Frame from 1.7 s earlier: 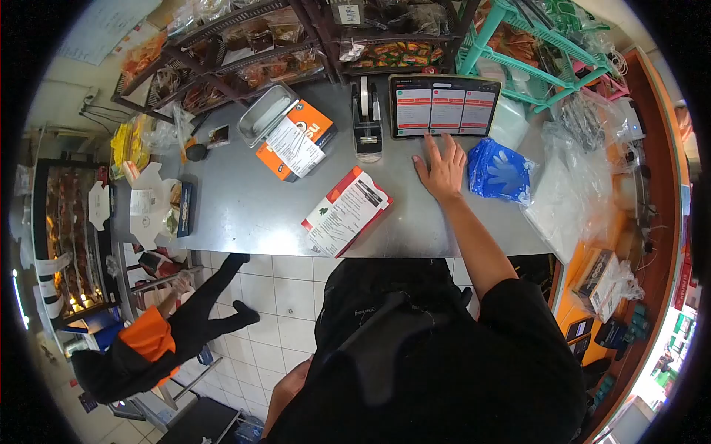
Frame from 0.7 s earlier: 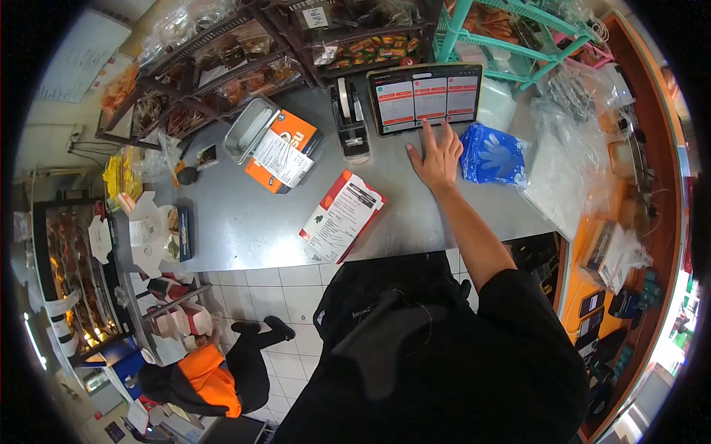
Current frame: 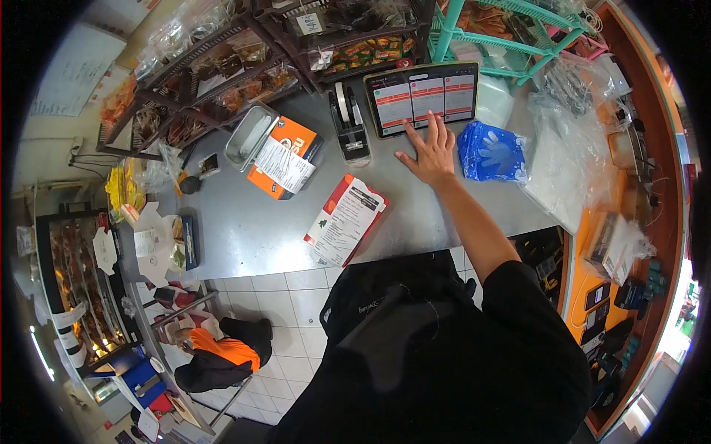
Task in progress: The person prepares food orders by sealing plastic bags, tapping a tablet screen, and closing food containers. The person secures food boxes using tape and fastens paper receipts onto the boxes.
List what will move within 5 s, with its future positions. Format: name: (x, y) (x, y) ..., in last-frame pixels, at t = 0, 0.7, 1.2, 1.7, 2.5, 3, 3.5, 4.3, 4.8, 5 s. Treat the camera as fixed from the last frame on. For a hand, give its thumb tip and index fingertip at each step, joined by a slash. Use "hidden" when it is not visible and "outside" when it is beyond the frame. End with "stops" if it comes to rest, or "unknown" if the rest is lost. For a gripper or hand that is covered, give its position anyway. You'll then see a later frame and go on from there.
large clear plastic bag: (564, 166) (564, 166) (564, 166) (564, 166) (564, 166) (564, 166) (571, 164) (582, 154) (517, 181) (414, 318)
left hand: (356, 342)/(357, 335) (359, 342)/(360, 336) (361, 344)/(362, 338) (364, 345)/(365, 339) (391, 354)/(391, 348) (518, 241)/(514, 218) (546, 212)/(545, 194) (582, 122)/(565, 106) (456, 187)/(450, 191) (268, 401)/(300, 385)
right hand: (399, 153)/(405, 121) (400, 154)/(409, 124) (401, 152)/(406, 123) (407, 151)/(416, 124) (554, 181)/(562, 171) (551, 190)/(556, 173) (584, 166)/(593, 159) (608, 161)/(615, 150) (582, 144)/(571, 129) (522, 222)/(477, 198)

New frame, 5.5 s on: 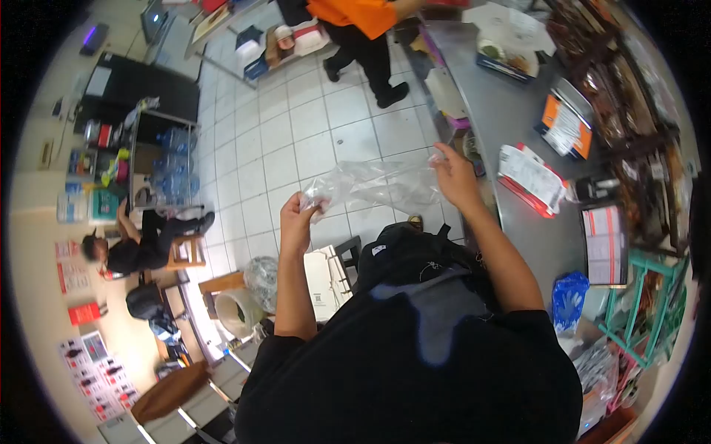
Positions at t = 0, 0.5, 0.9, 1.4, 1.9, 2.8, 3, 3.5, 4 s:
large clear plastic bag: (372, 186) (361, 158) (439, 193) (497, 216) (523, 246) (576, 275) (580, 273) (555, 238) (425, 194)
small clear plastic bag: hidden hidden hidden (597, 300) (599, 306) (603, 315) (595, 302) (630, 296) (391, 201)
left hand: (316, 198)/(315, 195) (324, 199)/(302, 176) (390, 185)/(386, 159) (475, 204)/(478, 184) (517, 239)/(521, 216) (597, 314)/(595, 313) (594, 307)/(593, 309) (553, 246)/(542, 205) (432, 257)/(422, 201)
right hand: (434, 159)/(434, 147) (429, 175)/(439, 138) (488, 223)/(499, 198) (589, 310)/(597, 315) (589, 318)/(590, 319) (607, 326)/(608, 323) (601, 320)/(598, 298) (628, 345)/(623, 335) (409, 215)/(409, 210)

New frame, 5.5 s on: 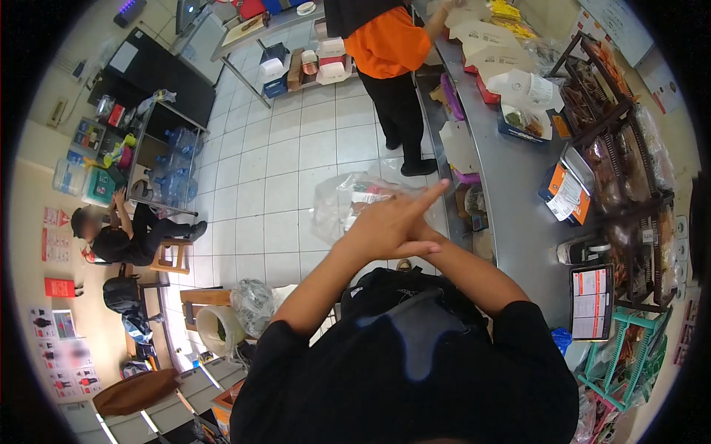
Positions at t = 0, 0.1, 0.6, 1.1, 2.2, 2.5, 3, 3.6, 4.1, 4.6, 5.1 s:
red food box with receipt: (370, 205) (381, 196) (440, 148) (598, 209) (569, 346) (550, 333) (529, 320) (543, 334) (541, 332) (536, 331) (579, 363)
large clear plastic bag: (358, 200) (343, 192) (472, 188) (598, 270) (582, 347) (592, 363) (541, 327) (557, 337) (554, 320) (543, 325) (607, 355)
left hand: (436, 253)/(430, 191) (430, 213)/(419, 150) (506, 332)/(529, 306) (526, 314)/(531, 290) (597, 288)/(597, 281) (584, 374)/(602, 365) (581, 335)/(607, 306) (550, 335)/(573, 328) (528, 342)/(543, 336) (542, 337)/(546, 334) (596, 351)/(595, 347)
right hand: (370, 241)/(362, 205) (375, 233)/(370, 198) (420, 154)/(455, 128) (609, 209)/(632, 229) (567, 399)/(569, 395) (587, 385)/(605, 374) (531, 333)/(542, 334) (539, 337)/(549, 337) (547, 332)/(558, 333) (511, 357)/(535, 354) (575, 343)/(581, 362)

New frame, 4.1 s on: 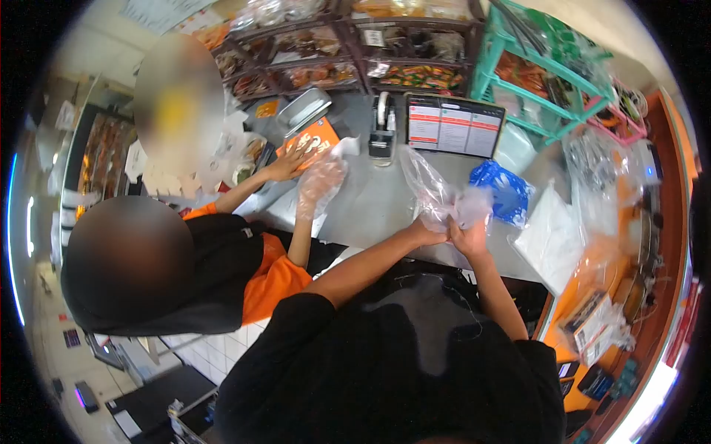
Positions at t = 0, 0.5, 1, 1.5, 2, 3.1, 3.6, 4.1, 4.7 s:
red food box with receipt: (458, 210) (455, 212) (506, 181) (508, 219) (462, 225) (351, 214) (338, 213) (362, 208) (412, 197)
large clear plastic bag: (444, 198) (448, 209) (508, 143) (559, 181) (489, 158) (365, 212) (350, 204) (363, 199) (392, 193)
white cable tie: hidden hidden hidden hidden hidden hidden (295, 114) (294, 105) (338, 143)
left hand: (458, 234)/(463, 209) (459, 216)/(460, 207) (502, 151)/(498, 149) (505, 168)/(488, 151) (440, 188)/(428, 185) (353, 231)/(356, 222) (351, 222)/(352, 212) (372, 215)/(376, 196) (398, 209)/(397, 200)
right hand: (451, 216)/(458, 200) (469, 257)/(476, 229) (466, 198)/(488, 208) (465, 208)/(491, 191) (455, 205)/(453, 191) (298, 115)/(298, 115) (305, 117)/(305, 115) (301, 96)/(299, 95) (397, 221)/(396, 227)

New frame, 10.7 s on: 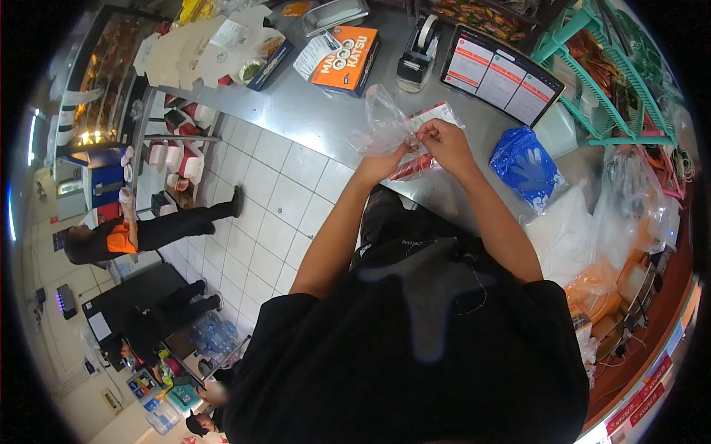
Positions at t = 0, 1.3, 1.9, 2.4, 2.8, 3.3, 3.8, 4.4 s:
red food box with receipt: (424, 140) (428, 143) (429, 142) (437, 171) (544, 276) (567, 367) hidden hidden
large clear plastic bag: (400, 131) (400, 140) (399, 132) (426, 165) (541, 262) (570, 379) hidden hidden
left hand: (408, 143)/(409, 136) (411, 149)/(411, 143) (408, 140)/(414, 135) (399, 158)/(405, 143) (516, 254)/(534, 241) (519, 247)/(530, 238) (350, 128)/(351, 118) (231, 77)/(238, 80)
right hand: (418, 136)/(419, 131) (417, 141)/(426, 145) (434, 135)/(434, 134) (467, 158)/(481, 134) (547, 301)/(557, 288) (554, 369)/(540, 373) (604, 252)/(612, 288) (292, 107)/(291, 101)

